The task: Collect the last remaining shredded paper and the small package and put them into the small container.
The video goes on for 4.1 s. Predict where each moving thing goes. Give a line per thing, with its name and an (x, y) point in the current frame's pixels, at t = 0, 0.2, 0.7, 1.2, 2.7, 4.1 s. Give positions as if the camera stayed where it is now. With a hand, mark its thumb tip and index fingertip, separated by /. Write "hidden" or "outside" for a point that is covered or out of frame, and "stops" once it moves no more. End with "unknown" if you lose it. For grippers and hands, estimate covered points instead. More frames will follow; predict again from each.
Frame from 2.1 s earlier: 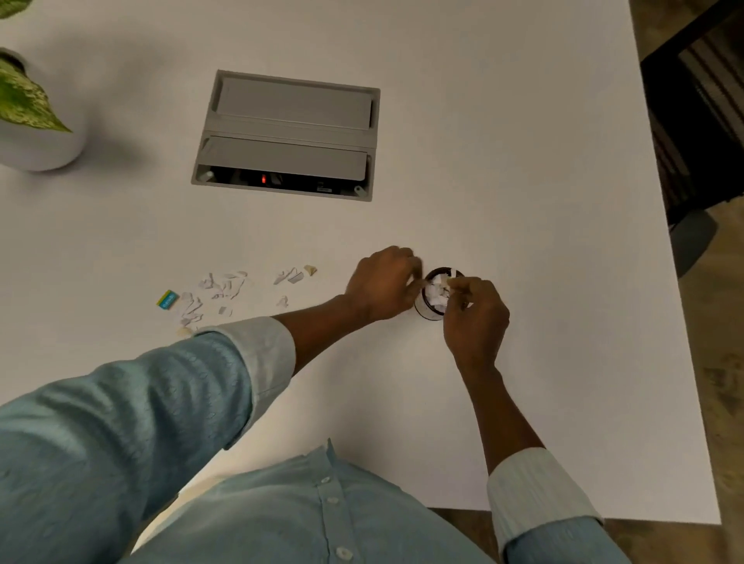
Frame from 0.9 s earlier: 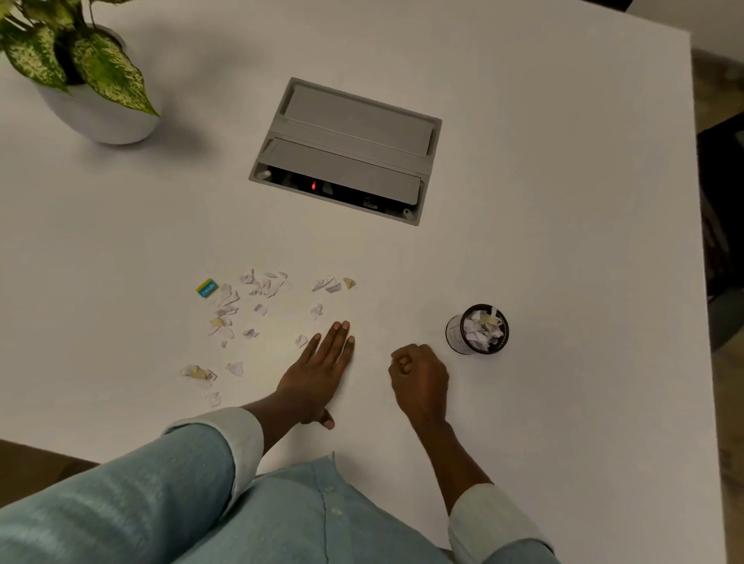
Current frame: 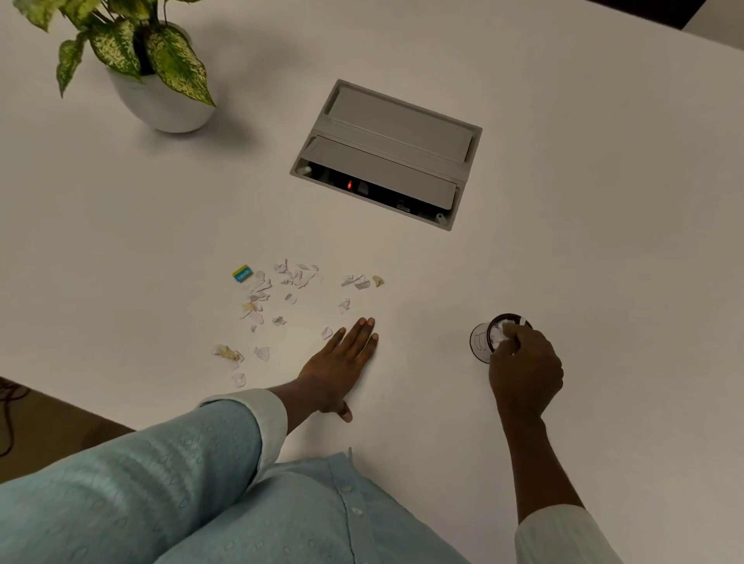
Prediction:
small bunch of paper scraps: (359, 281) (359, 281) (359, 281) (350, 282) (531, 345) hidden
bunch of white paper shreds: (299, 276) (299, 276) (299, 276) hidden (515, 333) hidden
left hand: (354, 415)/(372, 330) (355, 402)/(373, 331) (321, 322)/(321, 319) (308, 298)/(309, 259) (504, 333)/(511, 329) (396, 393)/(401, 317)
right hand: (515, 347)/(507, 328) (475, 327)/(466, 317) (390, 317)/(395, 295) (344, 310)/(349, 270) (534, 352)/(533, 342) (472, 339)/(498, 327)

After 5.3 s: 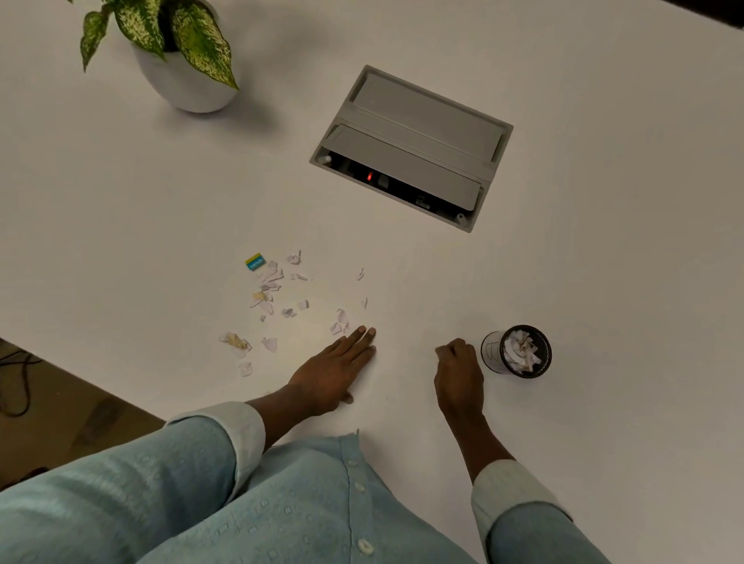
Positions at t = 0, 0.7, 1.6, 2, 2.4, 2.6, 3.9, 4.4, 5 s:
left hand: (352, 393)/(372, 340) (350, 389)/(371, 339) (339, 345)/(330, 302) (342, 320)/(342, 299) (331, 328)/(339, 315) (336, 322)/(339, 319) (501, 332)/(491, 340) (280, 330)/(270, 330) (278, 413)/(230, 335)
right hand: (447, 366)/(441, 356) (541, 360)/(537, 352) (376, 331)/(379, 309) (364, 308)/(360, 271) (370, 295)/(361, 294) (379, 311)/(369, 307) (542, 362)/(536, 344) (380, 372)/(400, 345) (317, 372)/(331, 328)

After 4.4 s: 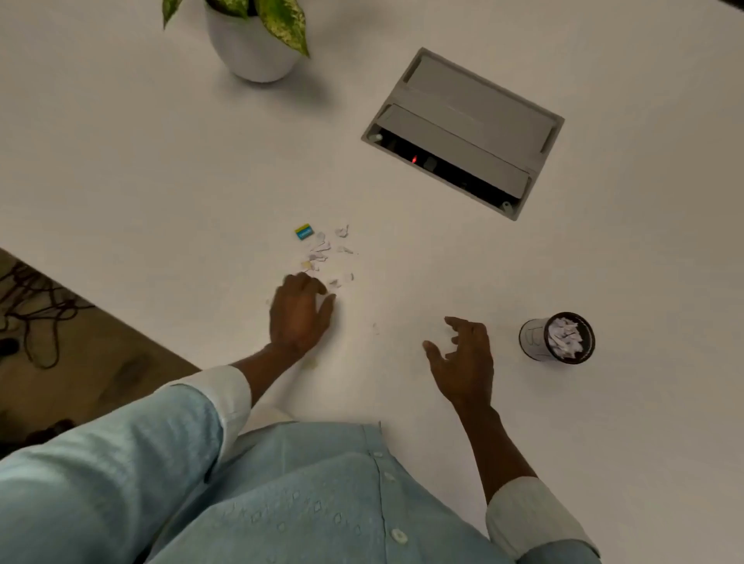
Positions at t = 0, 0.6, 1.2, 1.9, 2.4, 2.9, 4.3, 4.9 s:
tan and white paper scraps: hidden hidden (306, 329) (302, 333) (373, 313) (554, 318) hidden hidden
left hand: (331, 297)/(320, 296) (322, 377)/(279, 299) (296, 333)/(297, 320) (290, 343)/(297, 336) (364, 318)/(369, 315) (546, 323)/(550, 317) (455, 380)/(456, 310) (422, 373)/(448, 314)
right hand: (426, 345)/(447, 320) (359, 342)/(376, 301) (322, 299)/(328, 280) (323, 316)/(322, 315) (415, 347)/(419, 345) (566, 357)/(576, 358) (540, 355)/(573, 330) (545, 342)/(568, 328)

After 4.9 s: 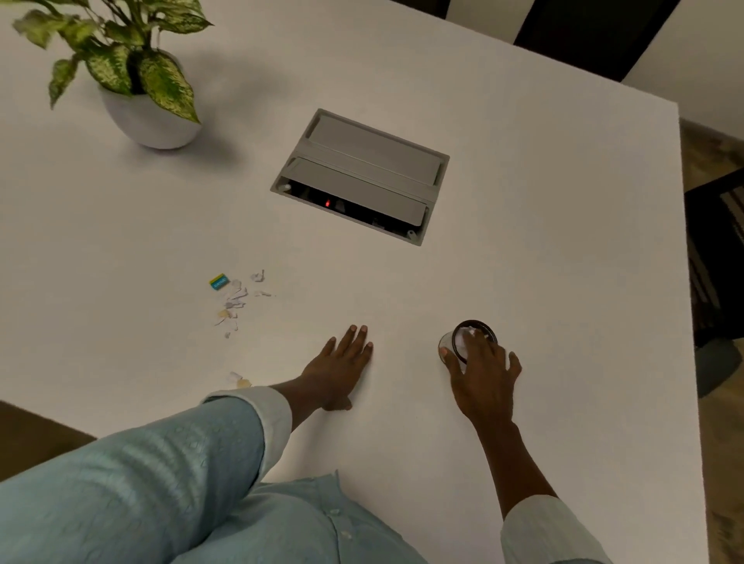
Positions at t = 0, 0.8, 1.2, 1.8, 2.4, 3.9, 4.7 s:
pile of shredded paper: (236, 301) (236, 301) (236, 301) (233, 306) (239, 316) (481, 342) hidden
left hand: (350, 403)/(367, 340) (243, 383)/(207, 347) (235, 333)/(205, 299) (226, 319)/(227, 312) (222, 326)/(223, 330) (467, 331)/(471, 329) (360, 401)/(371, 332)
right hand: (450, 350)/(470, 334) (305, 361)/(304, 342) (269, 323)/(272, 288) (246, 299)/(232, 288) (282, 310)/(276, 308) (506, 354)/(503, 335) (440, 350)/(466, 333)

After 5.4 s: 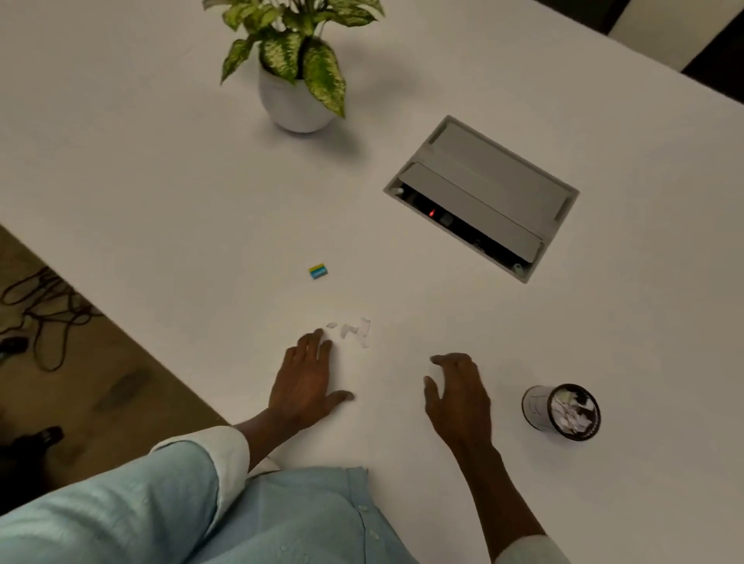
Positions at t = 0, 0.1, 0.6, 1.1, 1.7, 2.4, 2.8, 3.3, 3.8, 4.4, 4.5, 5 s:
few white paper shreds: (352, 330) (352, 330) (352, 330) (330, 332) (354, 330) hidden hidden (401, 367) (578, 424) (582, 416) (582, 416) hidden
tan paper scrap: (320, 379) (320, 379) (322, 378) hidden hidden hidden (317, 370) (360, 371) (568, 406) hidden hidden hidden
left hand: (355, 393)/(327, 344) (333, 401)/(303, 352) (313, 381)/(314, 361) (302, 369)/(306, 367) (305, 368)/(307, 361) (301, 369)/(305, 361) (304, 371)/(307, 364) (343, 375)/(348, 370) (559, 401)/(562, 402) (560, 399)/(565, 398) (547, 392)/(549, 392) (371, 354)/(374, 357)
right hand: (430, 380)/(434, 362) (407, 375)/(409, 350) (346, 344)/(362, 308) (325, 339)/(325, 324) (361, 330)/(358, 329) (295, 335)/(311, 328) (326, 333)/(324, 336) (402, 368)/(404, 368) (587, 435)/(589, 430) (595, 430)/(605, 413) (594, 440)/(605, 419) (448, 377)/(439, 368)

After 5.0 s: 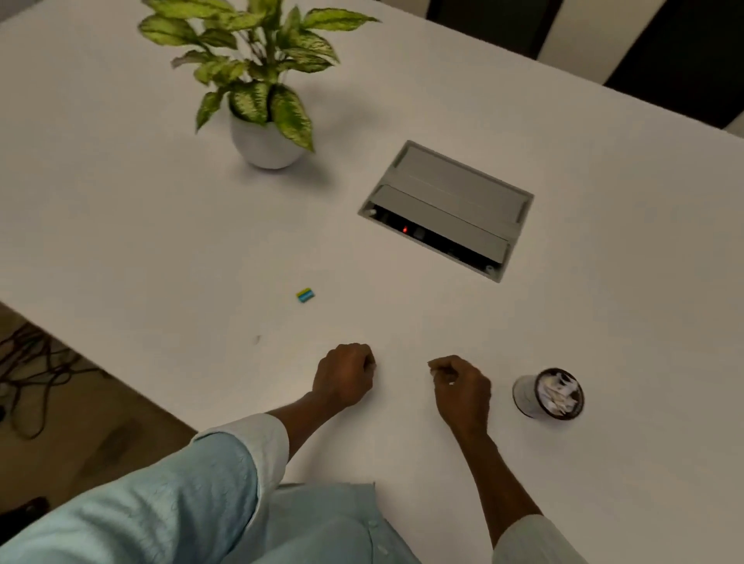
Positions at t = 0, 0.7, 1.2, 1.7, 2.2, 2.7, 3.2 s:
small blue and yellow package: (305, 295) (305, 295) (305, 295) (338, 321) (378, 352) (505, 386) (590, 398)
tiny white paper scrap: (257, 338) (257, 338) (253, 335) (312, 340) (380, 346) (458, 353) (559, 374)
left hand: (365, 365)/(369, 368) (244, 348)/(227, 337) (243, 345)/(248, 331) (257, 351)/(258, 347) (321, 367)/(323, 365) (455, 355)/(455, 353) (555, 368)/(556, 369)
right hand: (440, 376)/(431, 368) (323, 324)/(319, 321) (305, 310)/(297, 284) (332, 323)/(318, 322) (374, 350)/(375, 339) (508, 387)/(515, 377) (594, 404)/(597, 391)

